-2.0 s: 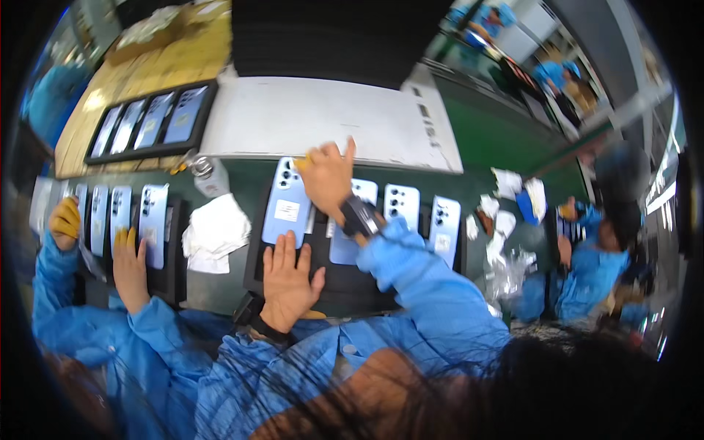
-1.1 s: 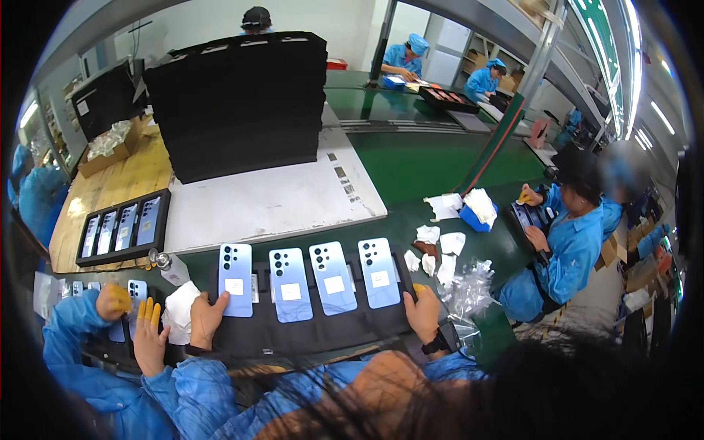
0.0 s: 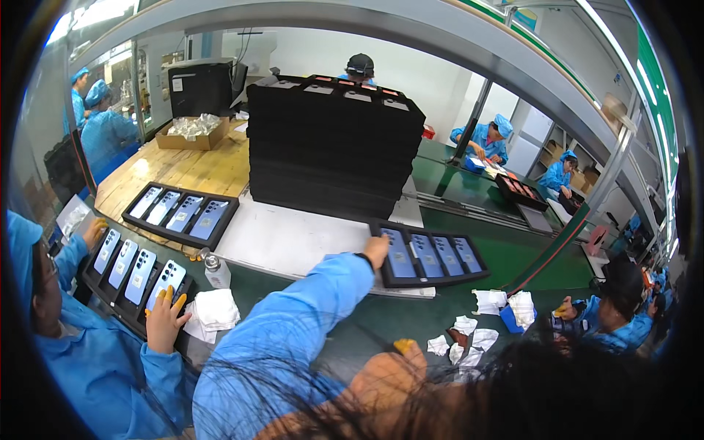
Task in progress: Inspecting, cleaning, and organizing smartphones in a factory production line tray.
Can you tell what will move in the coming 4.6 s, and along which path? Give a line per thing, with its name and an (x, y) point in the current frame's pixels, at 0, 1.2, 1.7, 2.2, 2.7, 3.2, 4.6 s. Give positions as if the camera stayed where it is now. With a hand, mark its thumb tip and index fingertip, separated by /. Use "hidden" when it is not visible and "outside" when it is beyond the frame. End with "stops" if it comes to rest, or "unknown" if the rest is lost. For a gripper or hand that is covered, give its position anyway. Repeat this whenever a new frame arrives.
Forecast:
black tray of blue phones: (429, 255) (472, 238) stops
stack of orange-phone trays with paper note: (336, 113) (342, 121) (334, 135) (338, 135) (303, 156) (291, 141) (318, 172)
left hand: (384, 231)/(385, 245) (304, 189)/(303, 193) (315, 152)/(332, 166) (328, 152)/(326, 167) (229, 160)/(253, 158) (204, 145)/(219, 147) unknown
right hand: (392, 355)/(394, 347) (413, 177)/(416, 172) (383, 186)/(386, 182) (423, 148)/(410, 163) (338, 225)/(348, 208) (352, 171)/(357, 168) (421, 187)/(407, 195)

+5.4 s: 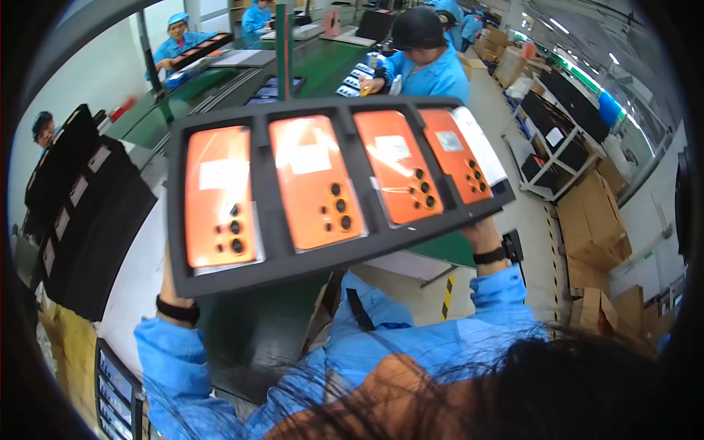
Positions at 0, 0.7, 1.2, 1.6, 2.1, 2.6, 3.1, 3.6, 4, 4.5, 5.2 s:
stack of orange-phone trays with paper note: (336, 192) (479, 215) (445, 206) (452, 180) (399, 187) stops
stack of black trays of orange phones: (86, 214) (86, 214) (86, 214) (86, 214) (86, 214) (86, 214) (86, 214) (65, 237) (62, 248) (73, 228) (80, 267)
right hand: (480, 189)/(463, 178) (530, 266)/(525, 260) (498, 256)/(493, 254) (377, 123)/(369, 119) (482, 280)/(479, 284) (390, 261)/(390, 266) (154, 142)/(167, 154) (113, 145)/(124, 151) (129, 188)/(141, 197) (129, 142)/(133, 154) (166, 317)/(153, 276)

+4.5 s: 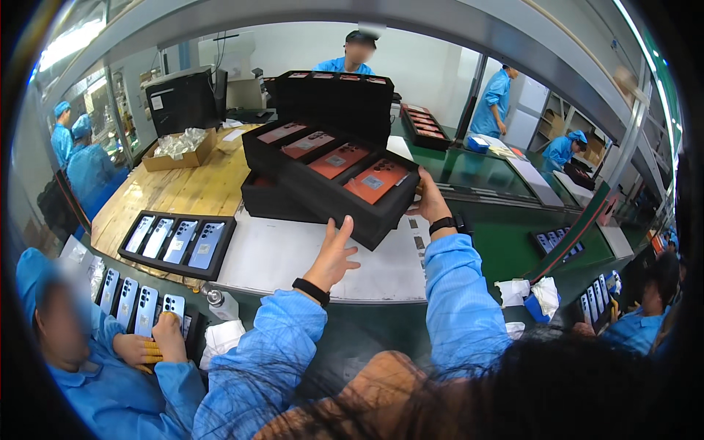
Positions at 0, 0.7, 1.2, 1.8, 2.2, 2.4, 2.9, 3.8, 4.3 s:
stack of black trays of orange phones: (330, 176) (306, 206) (311, 204) (348, 246) (511, 365) (546, 436) hidden (589, 428) (549, 407)
left hand: (346, 216)/(334, 222) (242, 243)/(235, 237) (246, 253)/(236, 246) (252, 289)/(255, 267) (365, 324)/(391, 307) (442, 358)/(459, 335) (545, 402)/(555, 393) (549, 382)/(552, 377) (544, 380)/(549, 372)
right hand: (422, 166)/(412, 173) (310, 311)/(338, 277) (377, 183)/(355, 196) (432, 238)/(406, 247) (536, 395)/(516, 380) outside unknown

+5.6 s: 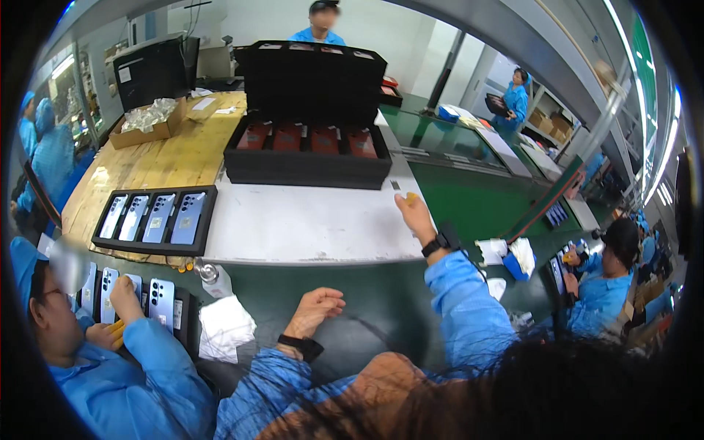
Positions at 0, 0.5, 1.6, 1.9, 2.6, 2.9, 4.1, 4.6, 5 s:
stack of black trays of orange phones: (308, 152) (312, 150) (333, 203) (331, 231) (342, 238) (350, 245) (521, 343) (581, 381) (557, 388)
left hand: (335, 299)/(340, 295) (338, 298)/(344, 295) (323, 280)/(312, 257) (251, 286)/(242, 267) (247, 293)/(247, 275) (156, 262)/(172, 251) (385, 263)/(399, 265) (570, 299)/(566, 308) (554, 321)/(547, 331)
right hand: (396, 195)/(404, 201) (389, 161)/(388, 169) (395, 222)/(390, 219) (340, 337)/(354, 309) (439, 194)/(422, 203) (450, 223)/(434, 228) (575, 386)/(564, 377) unknown

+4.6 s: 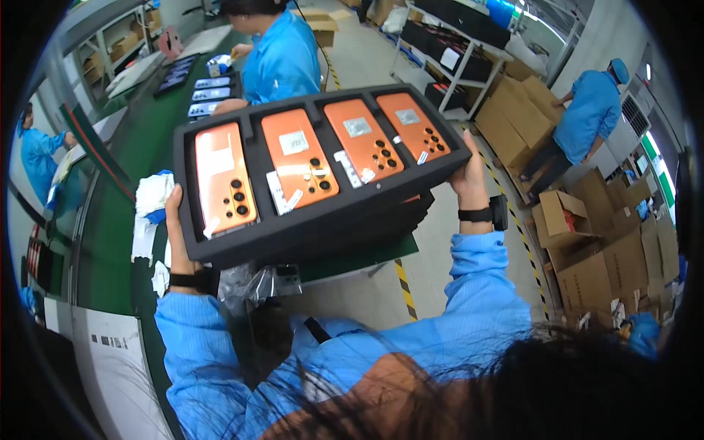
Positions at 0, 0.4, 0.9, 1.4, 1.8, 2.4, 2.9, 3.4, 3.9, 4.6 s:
bunch of clear plastic film: (251, 284) (251, 284) (251, 284) (251, 284) (251, 284) (212, 276) (178, 300) hidden (191, 235) (203, 223)
left hand: (174, 188)/(196, 179) (225, 179)/(243, 182) (218, 258)/(218, 250) (262, 343)/(263, 338) (250, 357)/(249, 349) (209, 357)/(213, 349) (213, 354)/(217, 346) stops
right hand: (466, 131)/(438, 133) (450, 167)/(438, 162) (453, 191)/(442, 189) (337, 271)/(335, 274) (288, 286)/(292, 282) (272, 256)/(267, 265) (227, 264)/(229, 256) unknown

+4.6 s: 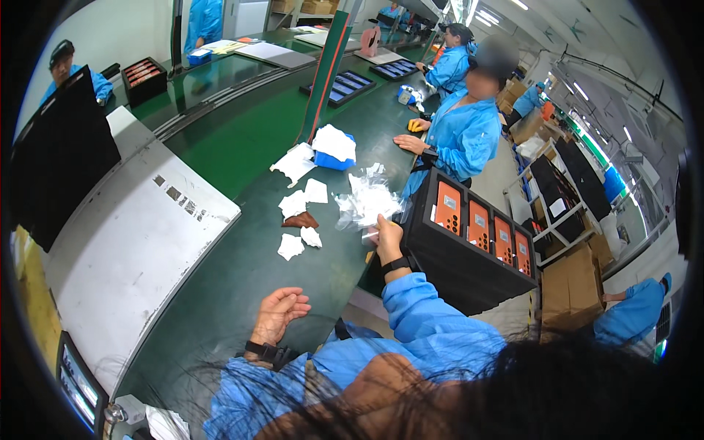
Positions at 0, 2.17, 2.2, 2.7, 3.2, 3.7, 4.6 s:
bunch of clear plastic film: (368, 201) (412, 122) (406, 139) (404, 127) (404, 127) hidden hidden
white cleaning wipe: hidden (258, 296) (260, 296) (257, 294) (257, 285) (251, 276) (248, 280)
left hand: (293, 295)/(299, 291) (241, 290)/(249, 299) (241, 291)/(250, 299) (240, 288)/(248, 295) (245, 281)/(251, 285) (242, 281)/(259, 279) (302, 382)/(303, 371)
right hand: (377, 215)/(376, 219) (443, 130)/(436, 133) (422, 147)/(414, 149) (371, 199)/(369, 202) (357, 222)/(356, 216) (357, 233)/(355, 226) (353, 229)/(352, 223)

